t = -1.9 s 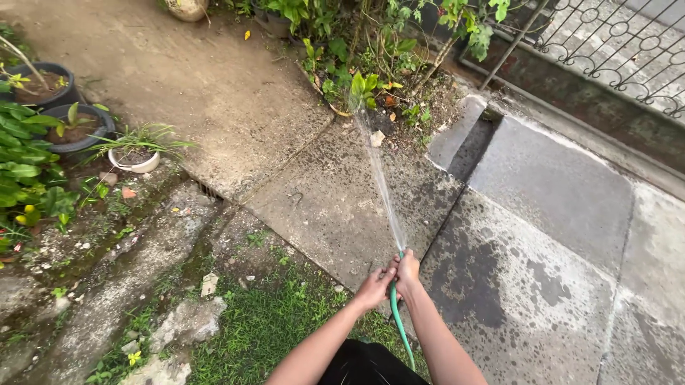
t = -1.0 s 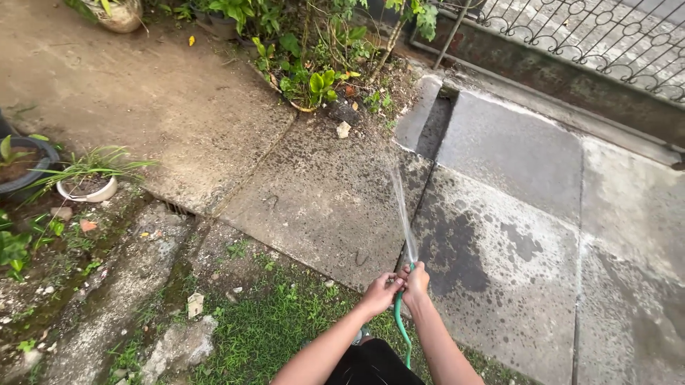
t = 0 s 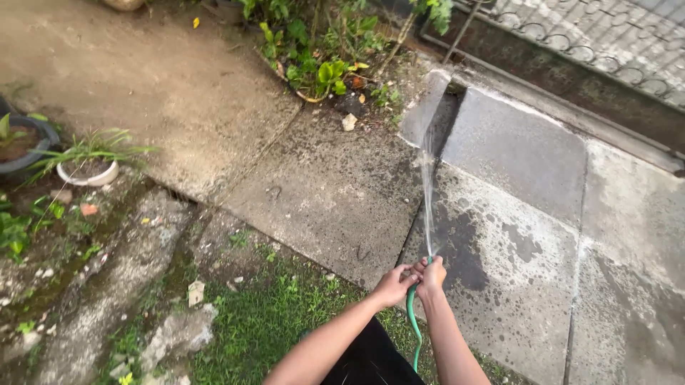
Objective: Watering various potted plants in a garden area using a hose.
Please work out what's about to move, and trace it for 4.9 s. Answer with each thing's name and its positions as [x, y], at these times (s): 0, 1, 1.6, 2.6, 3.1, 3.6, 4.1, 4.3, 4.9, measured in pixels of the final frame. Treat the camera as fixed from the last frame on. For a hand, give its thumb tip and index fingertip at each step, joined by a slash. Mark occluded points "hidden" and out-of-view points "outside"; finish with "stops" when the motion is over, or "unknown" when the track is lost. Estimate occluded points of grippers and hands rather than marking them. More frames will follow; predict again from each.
green garden hose: [411, 308] [344, 244] [297, 184] [244, 164] [200, 150] [194, 153] stops
left hand: [415, 278]/[412, 268] [336, 206]/[333, 202] [292, 143]/[289, 141] [241, 127]/[244, 127] [192, 109]/[198, 110] [187, 114]/[193, 116] [187, 122]/[194, 124] stops
right hand: [434, 254]/[426, 262] [350, 180]/[345, 190] [311, 128]/[302, 134] [265, 114]/[256, 118] [221, 96]/[211, 101] [216, 102]/[208, 107] [214, 110]/[206, 115] [212, 109]/[204, 114] [208, 104]/[200, 109]

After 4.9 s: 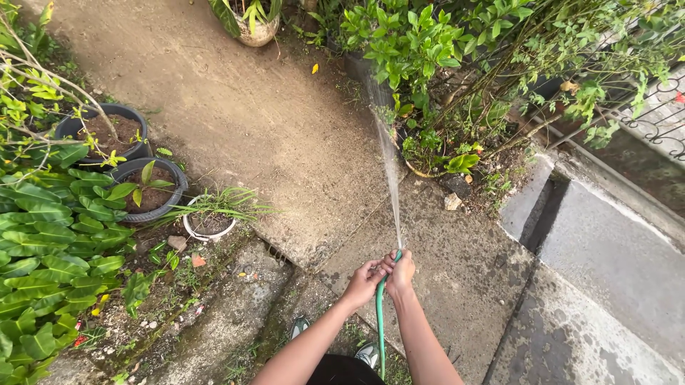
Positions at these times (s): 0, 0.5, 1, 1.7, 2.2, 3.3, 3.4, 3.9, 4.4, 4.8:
right hand: [402, 248]/[396, 256] [406, 247]/[398, 254] [398, 251]/[392, 258] [387, 253]/[383, 262] [385, 251]/[380, 260] [385, 252]/[381, 261] [385, 251]/[381, 260] [391, 250]/[385, 259] [392, 255]/[385, 262] [387, 250]/[380, 258]

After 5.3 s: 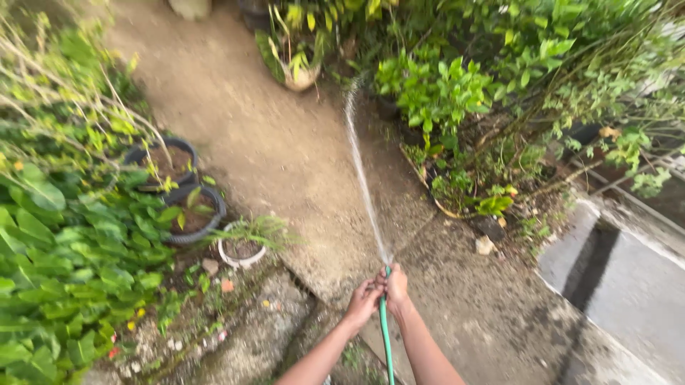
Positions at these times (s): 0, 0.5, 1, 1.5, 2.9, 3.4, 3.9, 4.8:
green garden hose: [384, 321] [378, 312] [389, 317] [404, 338] outside outside outside outside
left hand: [379, 287]/[381, 282] [374, 277]/[377, 274] [388, 284]/[393, 284] [406, 299]/[408, 297] [359, 343]/[370, 350] outside outside outside
right hand: [392, 263]/[385, 273] [385, 257]/[379, 267] [402, 266]/[395, 275] [419, 283]/[412, 292] [374, 331]/[372, 344] [355, 374]/outside outside outside

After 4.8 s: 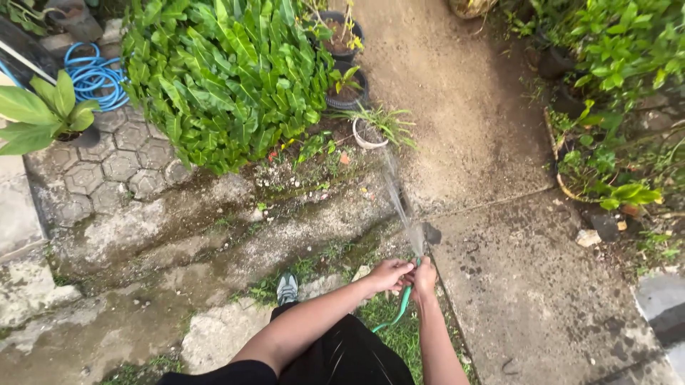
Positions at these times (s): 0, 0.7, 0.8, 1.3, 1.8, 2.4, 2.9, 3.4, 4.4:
green garden hose: [404, 306] [402, 288] [402, 287] [402, 294] [366, 312] [371, 337] [355, 343] [331, 357] outside
left hand: [409, 266]/[413, 268] [412, 240]/[414, 244] [413, 240]/[415, 244] [412, 240]/[414, 246] [357, 267]/[362, 267] [365, 308]/[366, 306] [342, 309]/[345, 306] [314, 331]/[320, 324] outside
right hand: [424, 256]/[416, 262] [421, 232]/[410, 237] [422, 230]/[411, 235] [420, 230]/[410, 237] [366, 253]/[358, 264] [377, 287]/[369, 297] [363, 294]/[356, 304] [351, 311]/[340, 320] [278, 380]/outside

